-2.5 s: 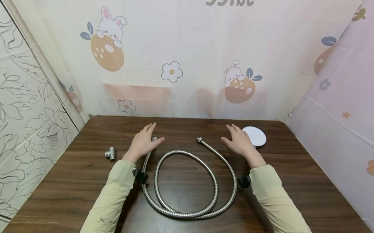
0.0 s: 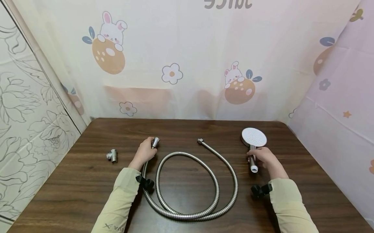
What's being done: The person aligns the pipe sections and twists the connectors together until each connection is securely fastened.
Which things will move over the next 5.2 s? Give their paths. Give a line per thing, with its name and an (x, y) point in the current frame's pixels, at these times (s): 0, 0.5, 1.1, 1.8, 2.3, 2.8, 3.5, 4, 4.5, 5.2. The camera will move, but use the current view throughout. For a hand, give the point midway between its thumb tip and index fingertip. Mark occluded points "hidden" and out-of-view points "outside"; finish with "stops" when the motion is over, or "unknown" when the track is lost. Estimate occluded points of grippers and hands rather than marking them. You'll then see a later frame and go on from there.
chrome shower head with white face: (254, 144) (253, 144) (251, 142) (244, 138) (238, 132) (235, 130) (229, 126) (225, 123) (222, 122) (223, 120)
left hand: (160, 143) (164, 142) (167, 141) (169, 140) (173, 141) (176, 143) (183, 145) (185, 147) (187, 149) (189, 149)
right hand: (255, 155) (253, 151) (250, 147) (243, 145) (235, 142) (231, 140) (224, 138) (222, 135) (218, 133) (216, 131)

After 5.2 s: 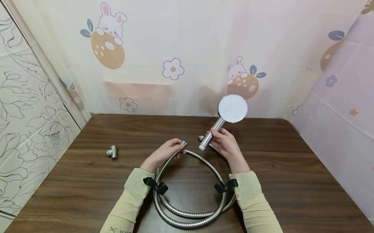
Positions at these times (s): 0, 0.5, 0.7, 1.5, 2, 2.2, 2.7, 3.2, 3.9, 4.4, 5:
left hand: (190, 146) (192, 147) (193, 147) (196, 145) stops
right hand: (218, 129) (216, 127) (215, 127) (213, 124) stops

